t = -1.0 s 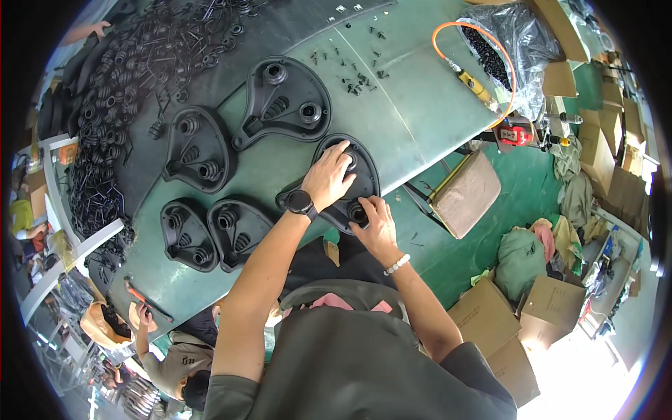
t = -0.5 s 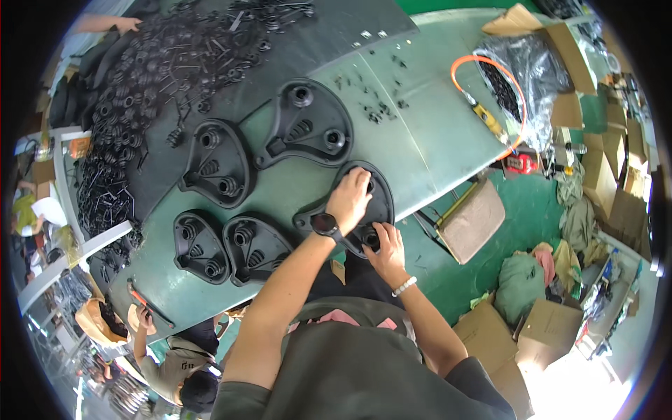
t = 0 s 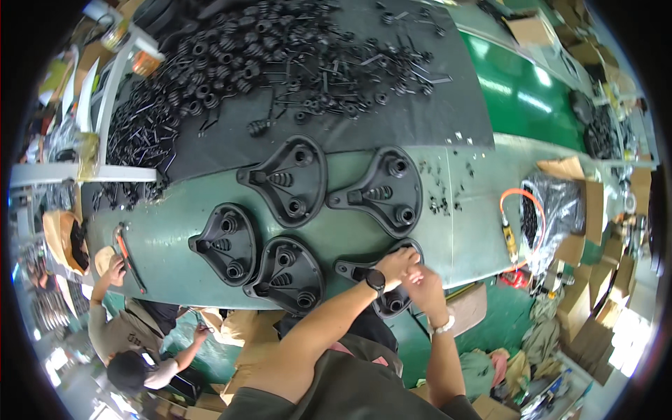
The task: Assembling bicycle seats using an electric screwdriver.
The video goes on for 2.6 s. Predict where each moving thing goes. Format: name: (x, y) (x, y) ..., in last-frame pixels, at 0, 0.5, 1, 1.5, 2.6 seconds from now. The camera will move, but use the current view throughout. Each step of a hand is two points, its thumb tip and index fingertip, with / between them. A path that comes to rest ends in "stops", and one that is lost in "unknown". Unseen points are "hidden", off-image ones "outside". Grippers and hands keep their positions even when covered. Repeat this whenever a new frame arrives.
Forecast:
black wire seat rail with coiled ends: hidden (351, 96) (374, 114) (354, 264) (350, 201)
left hand: (412, 270)/(415, 260) (322, 268)/(317, 257) (286, 239)/(268, 218) (339, 288)/(332, 271) (341, 216)/(344, 185)
right hand: (400, 280)/(409, 270) (341, 120)/(352, 109) (383, 112)/(378, 119) (359, 295)/(365, 261) (362, 203)/(361, 193)

